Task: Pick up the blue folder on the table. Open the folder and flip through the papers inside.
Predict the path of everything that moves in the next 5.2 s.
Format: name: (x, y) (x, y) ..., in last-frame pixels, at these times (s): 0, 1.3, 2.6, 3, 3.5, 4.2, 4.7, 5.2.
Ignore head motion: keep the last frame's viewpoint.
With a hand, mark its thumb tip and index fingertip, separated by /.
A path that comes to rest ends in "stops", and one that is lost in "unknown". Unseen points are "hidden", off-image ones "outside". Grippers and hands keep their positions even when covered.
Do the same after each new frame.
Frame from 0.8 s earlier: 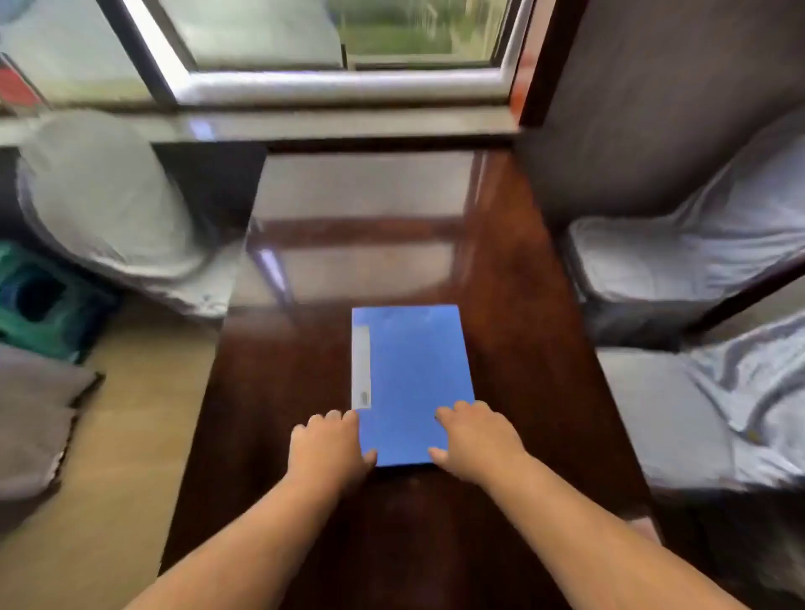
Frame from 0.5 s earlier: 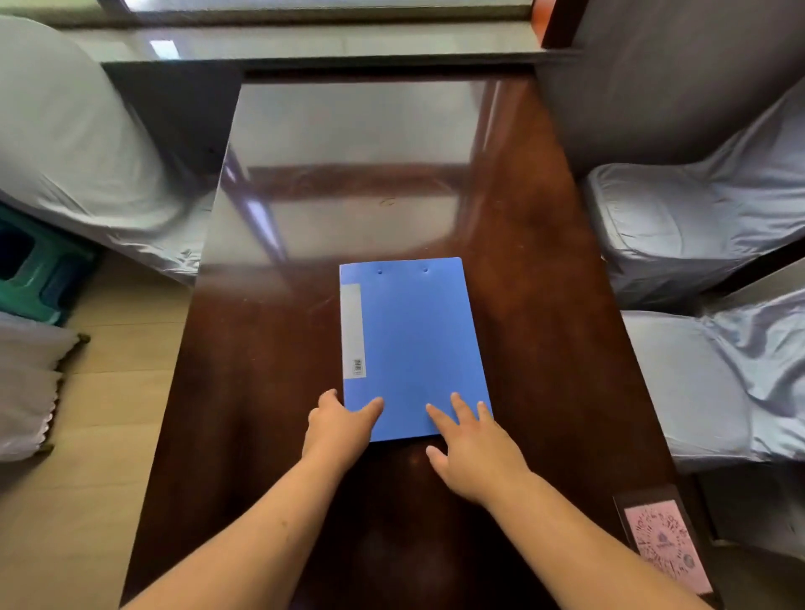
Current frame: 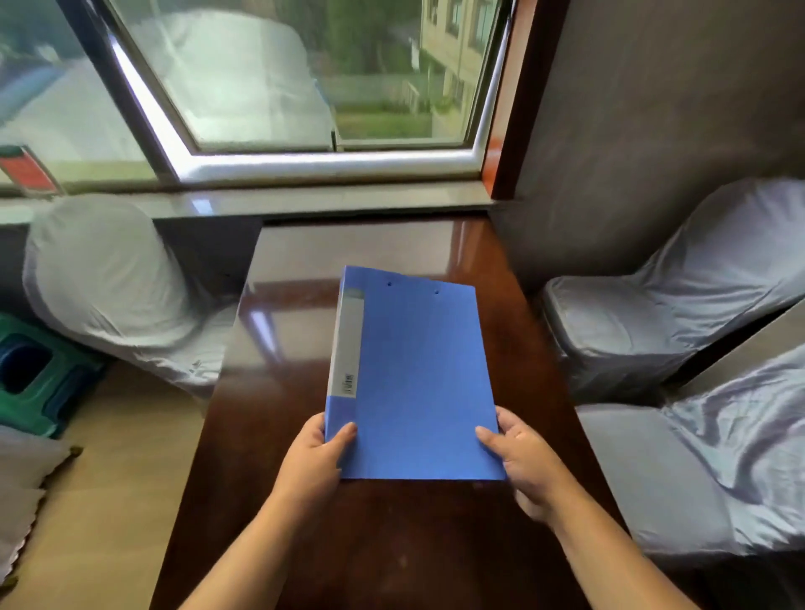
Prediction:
blue folder: (413, 377) (326, 228) (369, 181) (295, 190) (336, 174) (325, 179) (345, 179) (323, 149)
clipped paper menu pages: hidden (484, 221) (390, 173) (316, 172) (380, 136) (335, 138) (364, 153) (340, 104)
left hand: (350, 430)/(348, 417) (253, 321)/(304, 391) (192, 272)/(217, 300) (511, 351)/(442, 266) (282, 230)/(297, 264) (317, 294)/(354, 270) (388, 318)/(392, 274) (354, 225)/(342, 265)
right hand: (478, 434)/(467, 419) (580, 307)/(555, 293) (623, 276)/(586, 251) (582, 267)/(518, 254) (620, 271)/(577, 249) (613, 271)/(570, 248) (619, 260)/(562, 242) (630, 269)/(552, 247)

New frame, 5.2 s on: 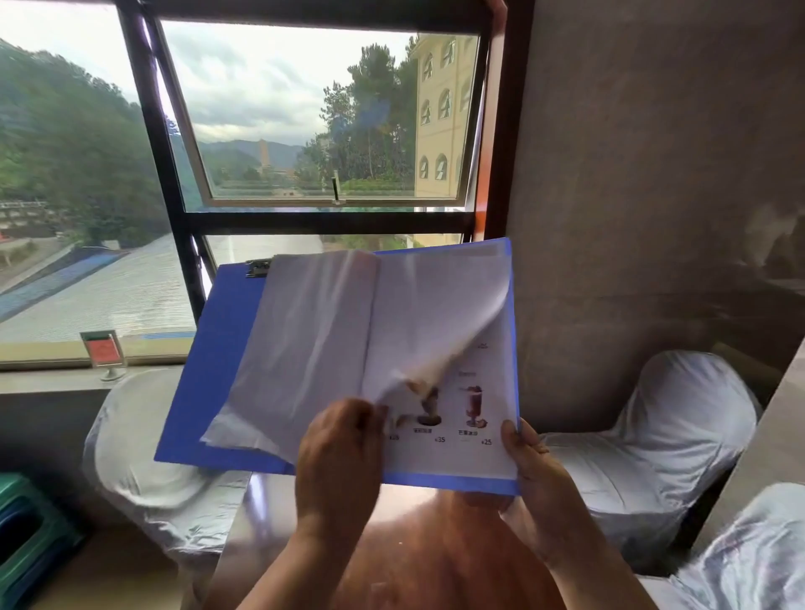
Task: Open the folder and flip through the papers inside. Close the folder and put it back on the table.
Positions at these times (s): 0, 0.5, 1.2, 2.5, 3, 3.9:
blue folder: (358, 367) (375, 356) (365, 354) (411, 358) (426, 446) outside
clipped paper menu pages: (371, 358) (387, 353) (384, 351) hidden hidden hidden
left hand: (375, 409)/(368, 428) (308, 438)/(311, 460) (294, 434)/(297, 440) (354, 434)/(337, 433) (378, 510)/(372, 509) outside
right hand: (496, 429)/(473, 416) (523, 414)/(502, 397) (519, 410)/(502, 392) (479, 413)/(464, 401) (491, 486)/(479, 479) outside

